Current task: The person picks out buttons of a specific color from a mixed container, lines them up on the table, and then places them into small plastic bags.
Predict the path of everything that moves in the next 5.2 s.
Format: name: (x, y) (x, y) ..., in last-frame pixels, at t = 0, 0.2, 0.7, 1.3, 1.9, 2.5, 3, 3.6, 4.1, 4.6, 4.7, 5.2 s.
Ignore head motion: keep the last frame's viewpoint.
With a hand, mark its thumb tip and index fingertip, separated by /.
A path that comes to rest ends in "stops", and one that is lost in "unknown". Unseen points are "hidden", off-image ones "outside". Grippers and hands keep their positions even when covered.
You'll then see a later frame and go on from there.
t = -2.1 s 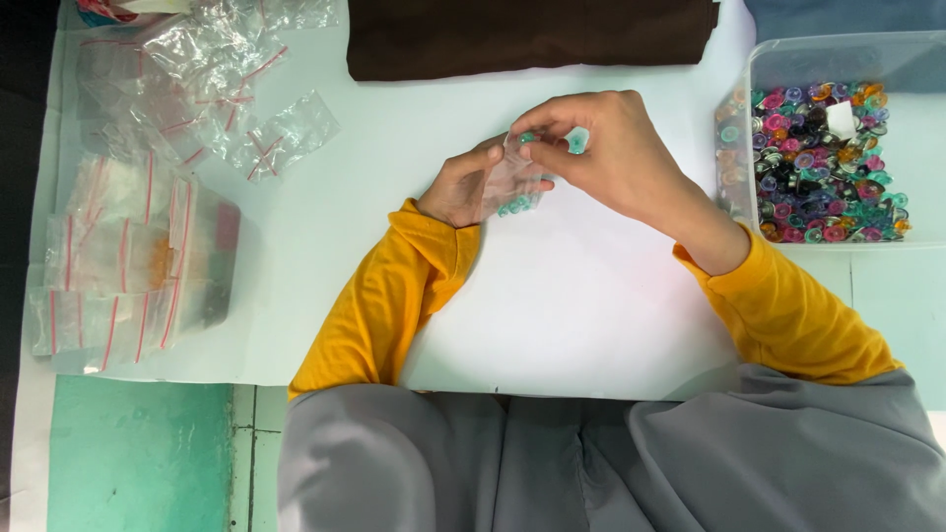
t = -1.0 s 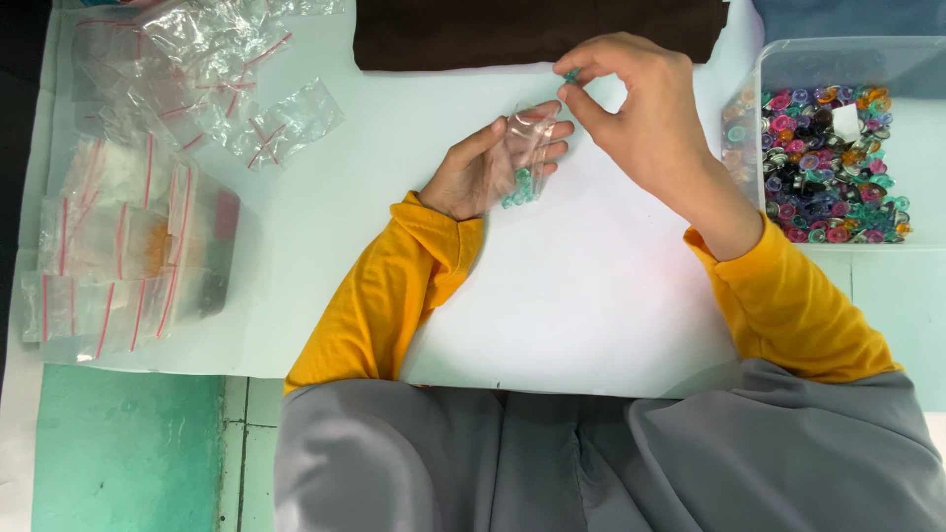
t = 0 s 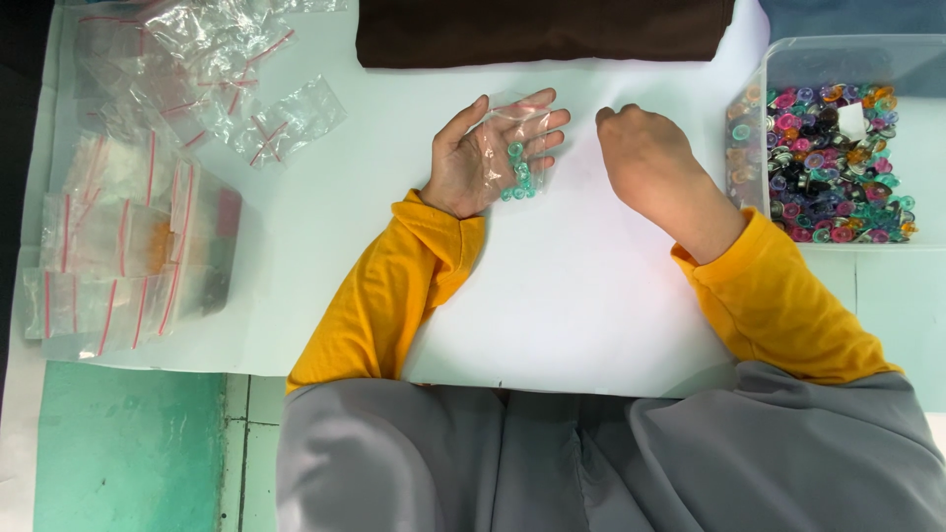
small clear zip bag of teal buttons: (513, 154) (525, 157) (526, 164) (525, 162) (498, 133) (545, 96) (547, 112) (550, 100) (544, 107) (554, 105) (557, 109) (548, 120)
teal button: hidden (602, 102) (539, 122) hidden hidden hidden hidden hidden hidden hidden hidden hidden
left hand: (486, 97)/(551, 99) (508, 118)/(563, 109) (510, 127)/(555, 129) (504, 120)/(560, 118) (447, 91)/(518, 74) (533, 127)/(538, 113) (535, 133)/(534, 125) (545, 144)/(544, 116) (541, 140)/(531, 132) (558, 163)/(550, 136) (552, 158)/(539, 145) (540, 164)/(537, 144)
right hand: (646, 162)/(621, 151) (608, 112)/(596, 99) (559, 114)/(531, 120) (553, 111)/(538, 89) (519, 162)/(525, 142) (564, 128)/(573, 119) (567, 140)/(553, 114) (563, 137)/(559, 115) (564, 143)/(562, 121) (565, 141)/(562, 126) (564, 143)/(565, 124) (553, 151)/(557, 133)

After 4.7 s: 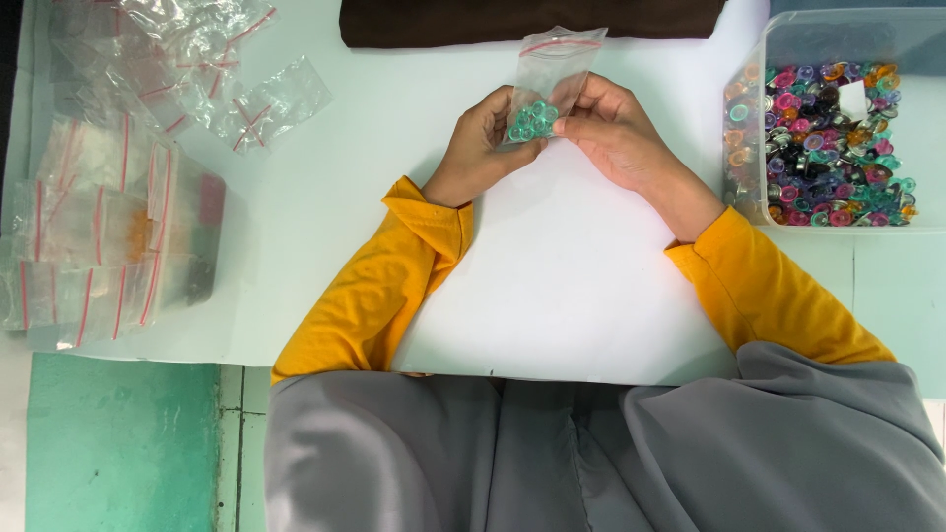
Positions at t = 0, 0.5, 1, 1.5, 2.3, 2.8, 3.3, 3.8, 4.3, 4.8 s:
small clear zip bag of teal buttons: (548, 89) (539, 100) (555, 90) (557, 90) (559, 80) (558, 102) (565, 78) (556, 80) (559, 89) (556, 97)
left hand: (544, 140)/(530, 126) (531, 147)/(528, 126) (534, 138)/(533, 117) (534, 125)/(534, 106) (535, 122)/(540, 101) (537, 132)/(537, 114) (536, 124)/(543, 97) (537, 127)/(538, 106) (540, 128)/(540, 109) (540, 129)/(536, 118)
right hand: (556, 125)/(557, 105) (544, 133)/(548, 114) (556, 124)/(550, 99) (553, 121)/(557, 97) (564, 115)/(558, 81) (554, 126)/(552, 90) (563, 114)/(562, 83) (560, 118)/(560, 88) (562, 111)/(566, 95) (557, 116)/(562, 100)

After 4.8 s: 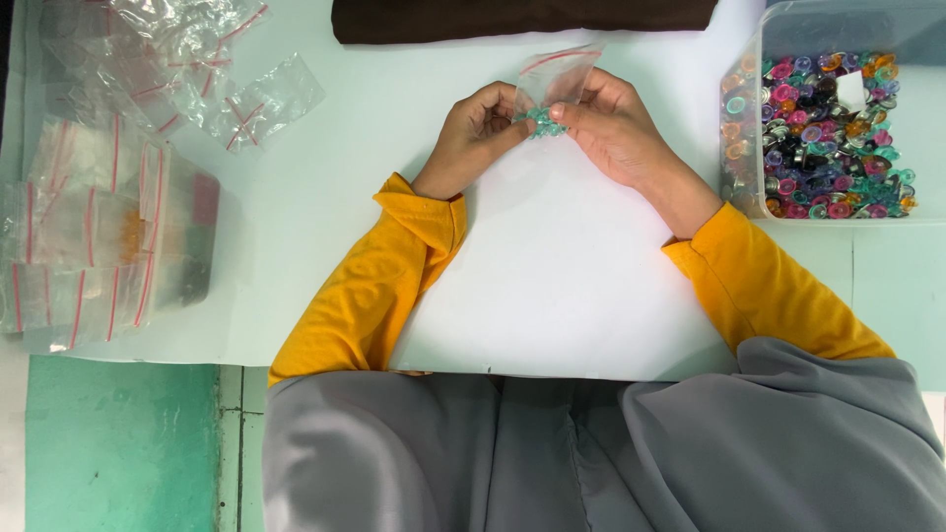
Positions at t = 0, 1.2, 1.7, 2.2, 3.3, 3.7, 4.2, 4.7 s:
left hand: (535, 125)/(531, 114) (535, 129)/(518, 128) (537, 122)/(533, 117) (532, 115)/(531, 121) (538, 119)/(539, 116) (529, 115)/(533, 109) (532, 114)/(536, 102) (530, 121)/(532, 100)
right hand: (553, 112)/(557, 95) (554, 115)/(551, 93) (556, 112)/(556, 93) (552, 115)/(552, 92) (551, 121)/(546, 113) (547, 119)/(546, 80) (556, 114)/(554, 86) (555, 118)/(555, 93)

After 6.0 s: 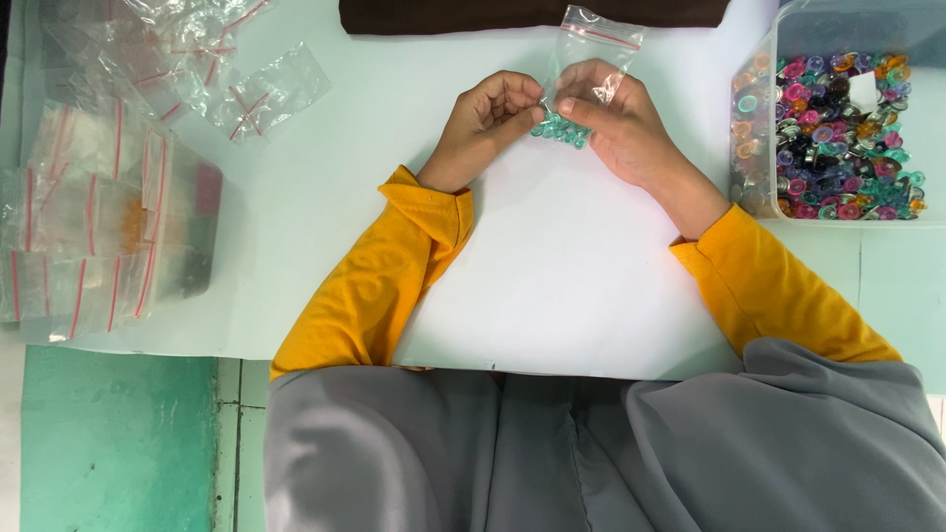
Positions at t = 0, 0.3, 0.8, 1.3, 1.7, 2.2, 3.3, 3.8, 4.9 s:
small clear zip bag of teal buttons: (581, 80) (572, 79) (571, 80) (566, 80) (563, 83) (543, 119) (554, 130) (546, 133) (552, 150)
left hand: (541, 114)/(540, 97) (536, 114)/(539, 96) (547, 120)/(543, 104) (543, 119)/(544, 102) (548, 125)/(527, 114) (542, 130)/(546, 98) (527, 96)/(512, 109) (529, 98)/(521, 103) (540, 107)/(531, 115)
right hand: (559, 105)/(561, 89) (563, 109)/(564, 86) (560, 110)/(571, 88) (563, 105)/(564, 86) (563, 111)/(567, 85) (568, 102)/(569, 91) (578, 88)/(582, 81) (573, 91)/(576, 88) (558, 108)/(570, 111)

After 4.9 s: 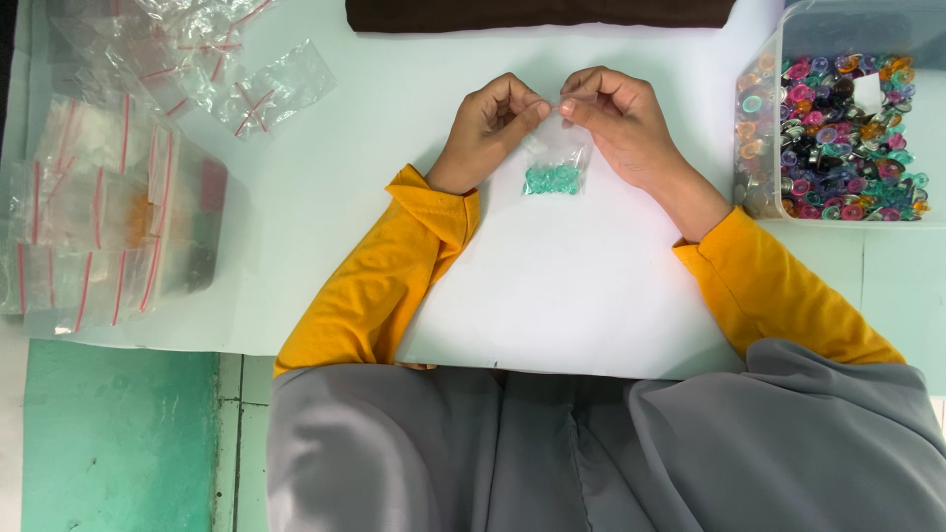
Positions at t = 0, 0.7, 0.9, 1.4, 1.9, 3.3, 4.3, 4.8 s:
small clear zip bag of teal buttons: (556, 149) (547, 135) (546, 131) (508, 142) (411, 155) (191, 157) (219, 160) (212, 189)
left hand: (545, 107)/(535, 115) (531, 91)/(514, 111) (523, 87)/(506, 111) (495, 150)/(480, 152) (388, 173)/(381, 171) (146, 274)/(118, 241) (218, 268)/(206, 260) (194, 268)/(197, 268)
right hand: (562, 108)/(575, 111) (572, 92)/(576, 102) (573, 95)/(568, 85) (522, 169)/(521, 105) (431, 179)/(429, 158) (191, 172)/(191, 166) (201, 171)/(198, 168) (208, 190)/(202, 182)

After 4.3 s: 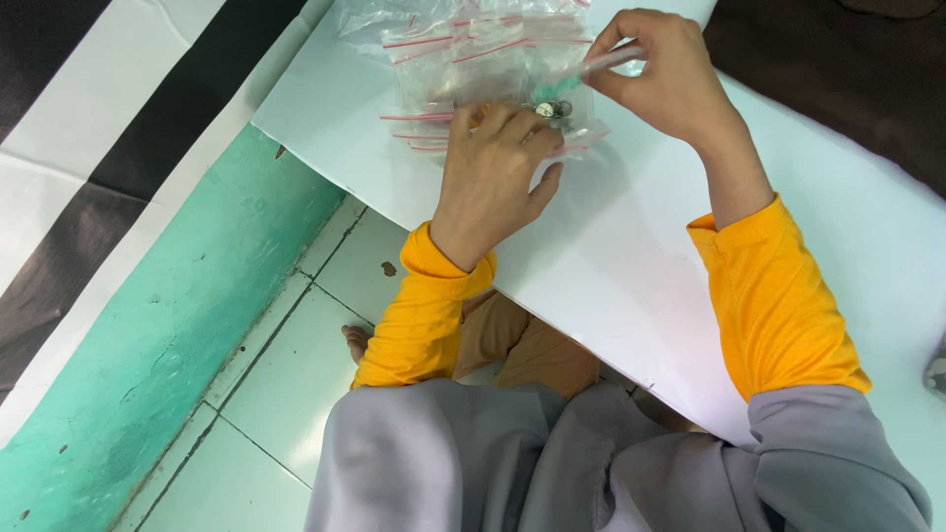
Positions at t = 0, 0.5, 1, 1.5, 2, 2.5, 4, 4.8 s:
small clear zip bag of teal buttons: (584, 74) (550, 93) (566, 109) (560, 107) (559, 73) stops
left hand: (553, 157)/(550, 146) (535, 146)/(542, 147) (540, 113)/(549, 92) (553, 118)/(545, 123) (635, 201)/(644, 189) (620, 174)/(624, 154) outside outside
right hand: (587, 75)/(593, 71) (574, 92)/(576, 84) (571, 111)/(589, 118) (626, 97)/(562, 102) (632, 113)/(614, 110) (660, 195)/(656, 165) outside outside

